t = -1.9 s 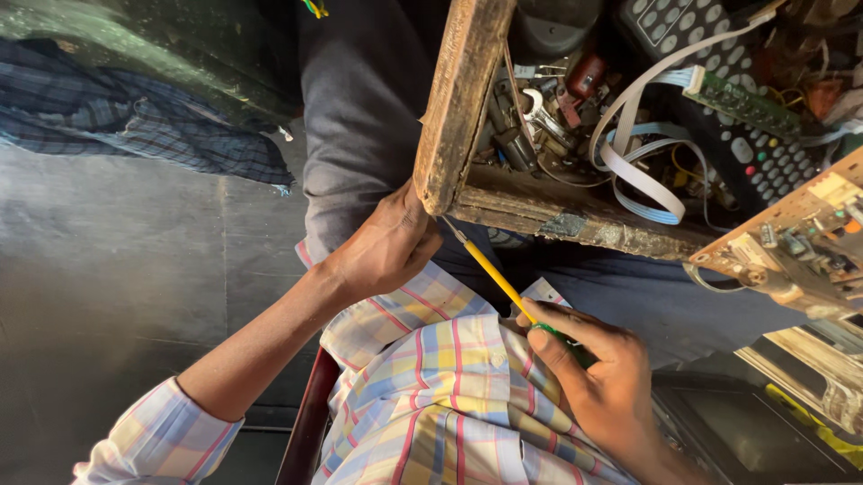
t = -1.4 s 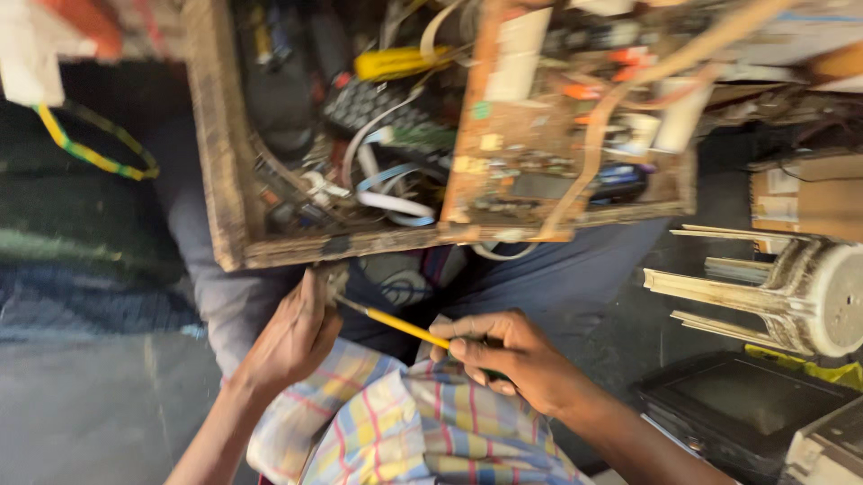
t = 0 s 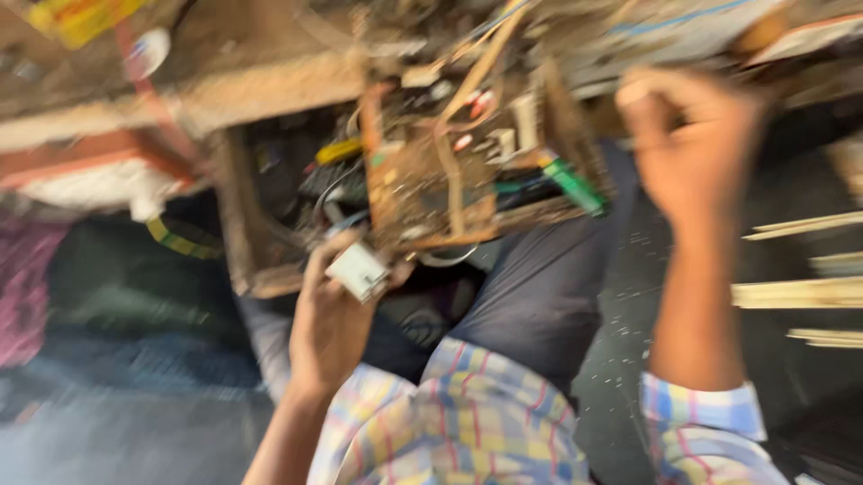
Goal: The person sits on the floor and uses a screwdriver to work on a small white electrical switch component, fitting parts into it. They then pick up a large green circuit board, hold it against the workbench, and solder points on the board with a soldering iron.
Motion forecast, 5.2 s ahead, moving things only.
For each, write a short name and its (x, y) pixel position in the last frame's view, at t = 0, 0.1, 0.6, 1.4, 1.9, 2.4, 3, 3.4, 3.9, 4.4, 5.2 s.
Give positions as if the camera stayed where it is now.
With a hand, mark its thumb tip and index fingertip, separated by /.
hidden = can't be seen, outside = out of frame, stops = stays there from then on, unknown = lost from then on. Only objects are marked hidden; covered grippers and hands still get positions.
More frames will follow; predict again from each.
small white metal component with pins: (357, 271) (365, 271) (374, 289) (381, 283) (378, 274) (377, 277) (391, 283) (396, 287) (395, 288) (385, 290) (388, 293)
left hand: (333, 281)/(357, 240) (343, 283)/(356, 241) (367, 305)/(358, 270) (373, 306)/(364, 262) (366, 286)/(361, 245) (359, 276)/(391, 253) (370, 277)/(405, 263) (374, 280)/(405, 271) (373, 280)/(404, 270) (367, 290)/(386, 271) (368, 293)/(387, 275)
right hand: (625, 106)/(623, 94) (616, 134)/(610, 126) (407, 297)/(413, 273) (413, 294)/(412, 270) (414, 286)/(414, 260) (399, 289)/(396, 270) (410, 311)/(399, 277) (415, 316)/(402, 279) (413, 319)/(401, 278) (408, 299)/(415, 287) (409, 304)/(407, 294)

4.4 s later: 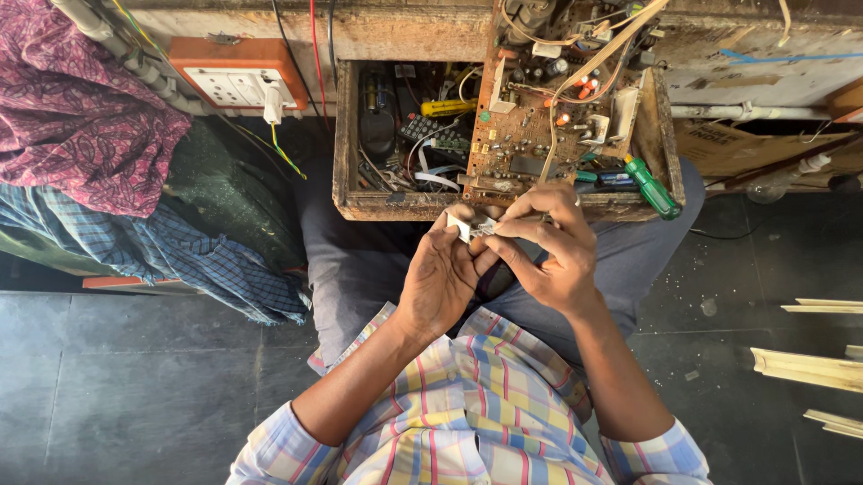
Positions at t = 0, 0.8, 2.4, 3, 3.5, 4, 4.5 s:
small white metal component with pins: (467, 228) (468, 231) (442, 175) (465, 193) (463, 191) (481, 211) (484, 210)
small round yellow flux tin: hidden hidden (809, 35) (519, 206) (510, 214) (521, 204) (519, 210)
left hand: (448, 226)/(468, 215) (449, 229)/(468, 218) (446, 198)/(418, 155) (468, 220)/(427, 170) (465, 215)/(423, 168) (478, 236)/(444, 184) (480, 237)/(444, 188)
right hand: (487, 239)/(500, 226) (485, 245)/(490, 231) (714, 110)/(780, 60) (499, 230)/(547, 178) (494, 235)/(532, 191) (503, 224)/(546, 182) (496, 228)/(538, 188)

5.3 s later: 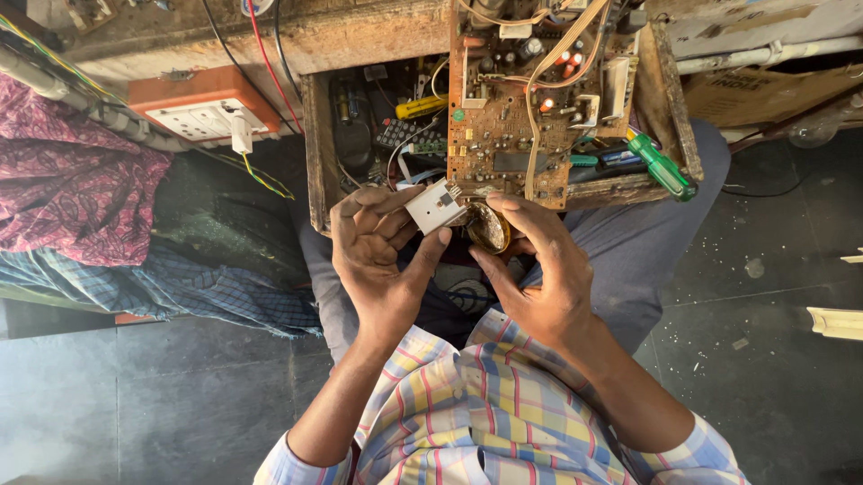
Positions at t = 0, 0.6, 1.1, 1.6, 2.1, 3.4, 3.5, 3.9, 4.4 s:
small white metal component with pins: (436, 206) (380, 189) (380, 187) (376, 185) (349, 215) (341, 232) stops
small round yellow flux tin: (487, 226) outside outside stops
black-handled soldering iron: hidden outside outside outside hidden (465, 247) stops
left hand: (443, 233)/(387, 194) (388, 213)/(341, 183) (387, 206)/(360, 174) (380, 200)/(354, 168) (363, 236)/(328, 237) (357, 252)/(323, 267) stops
right hand: (475, 247)/(509, 199) outside outside outside (751, 226)/(732, 228) (503, 254)/(486, 245) stops

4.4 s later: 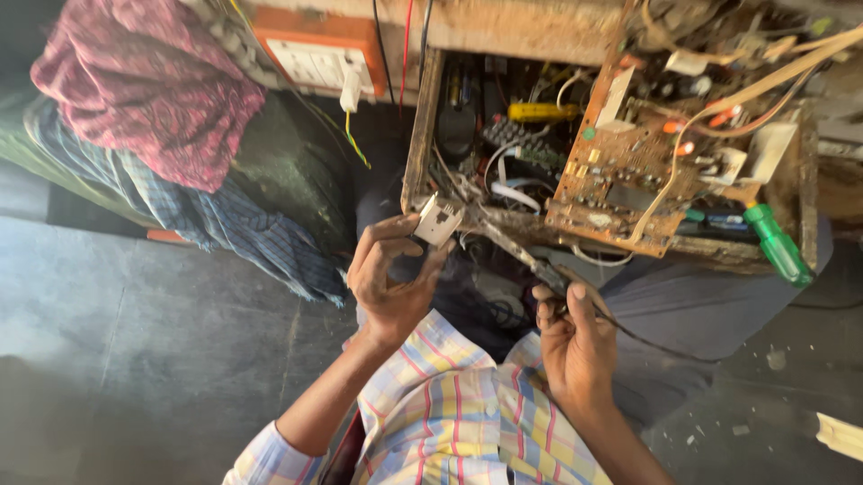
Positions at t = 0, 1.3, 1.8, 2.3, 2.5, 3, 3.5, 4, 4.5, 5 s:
small white metal component with pins: (438, 221) (508, 24) (510, 40) (515, 40) (519, 37) outside outside (490, 80) (486, 109) (483, 108)
black-handled soldering iron: (545, 271) (655, 119) (641, 120) (636, 118) (636, 116) (652, 113) (680, 136) (838, 252) outside outside
left hand: (447, 241)/(414, 249) (501, 62)/(463, 55) (495, 76)/(459, 86) (500, 78)/(460, 82) (503, 77)/(462, 80) (484, 29)/outside (486, 33)/(455, 45) (484, 111)/(458, 79) (480, 138)/(454, 141) (476, 133)/(452, 143)
right hand: (578, 289)/(560, 273) (689, 160)/(675, 129) (674, 158)/(659, 133) (678, 159)/(655, 134) (679, 157)/(655, 132) (690, 150)/(663, 132) (721, 183)/(695, 154) outside outside outside

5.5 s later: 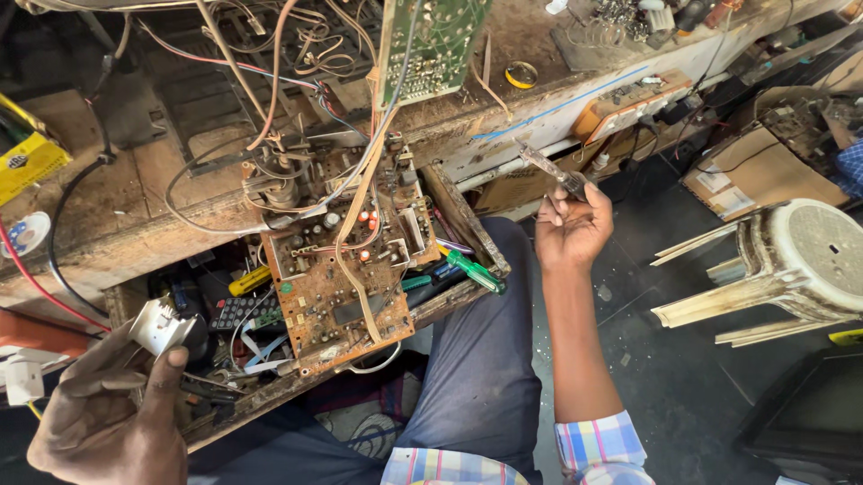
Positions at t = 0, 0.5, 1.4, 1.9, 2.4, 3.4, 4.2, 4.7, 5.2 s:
small white metal component with pins: (162, 327) (159, 328) (182, 339) (196, 331) (202, 334) (334, 302) (322, 305) (353, 324) (358, 325)
small round yellow flux tin: (520, 75) (520, 75) (520, 75) (520, 75) (520, 75) (417, 293) (396, 304) stops
black-handled soldering iron: (568, 182) (593, 185) (697, 52) hidden hidden hidden hidden hidden hidden
left hand: (173, 352)/(135, 342) (163, 359)/(130, 333) (193, 362)/(139, 348) (205, 360)/(141, 367) (206, 367)/(144, 370) (348, 329)/(294, 330) (338, 330)/(283, 331) (354, 354)/(301, 348) (361, 361)/(308, 357)
right hand: (594, 188)/(576, 182) (624, 189)/(602, 186) (689, 45)/(684, 70) unknown

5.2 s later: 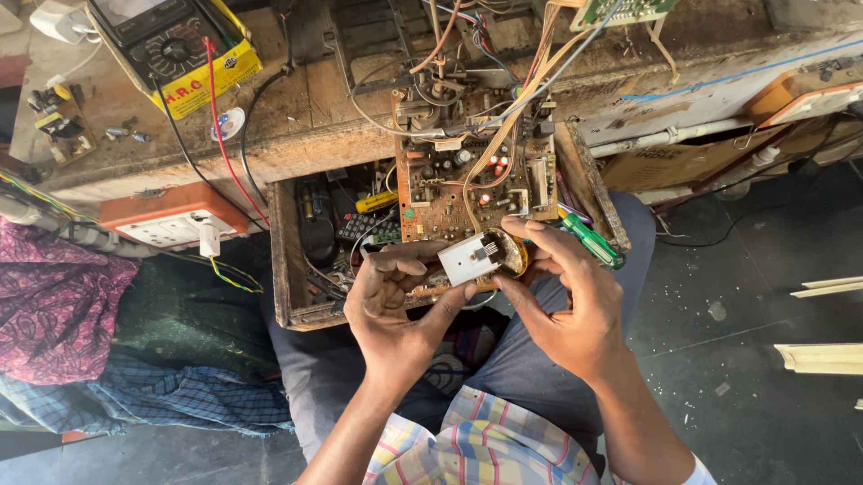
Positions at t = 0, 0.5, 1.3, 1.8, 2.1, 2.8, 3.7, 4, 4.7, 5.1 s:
small white metal component with pins: (471, 257) (468, 258) (458, 255) (454, 248) (452, 249) (454, 248) (452, 247) (453, 246) (448, 276) (505, 272)
small round yellow flux tin: (506, 253) (503, 255) (505, 253) (498, 255) (499, 254) (499, 255) (499, 256) (499, 255) (701, 37) hidden
left hand: (466, 290)/(422, 273) (464, 289)/(420, 274) (454, 282)/(416, 268) (451, 274)/(432, 272) (449, 273)/(427, 271) (449, 274)/(430, 272) (444, 272)/(427, 273) (441, 273)/(430, 276) (458, 297)/(412, 281) (529, 280)/(488, 258)
right hand: (501, 277)/(534, 222) (497, 278)/(530, 223) (500, 276)/(537, 225) (495, 279)/(527, 225) (495, 277)/(527, 224) (495, 278)/(527, 224) (495, 280)/(528, 226) (494, 278)/(527, 221) (690, 49)/(727, 16) (546, 295)/(531, 252)

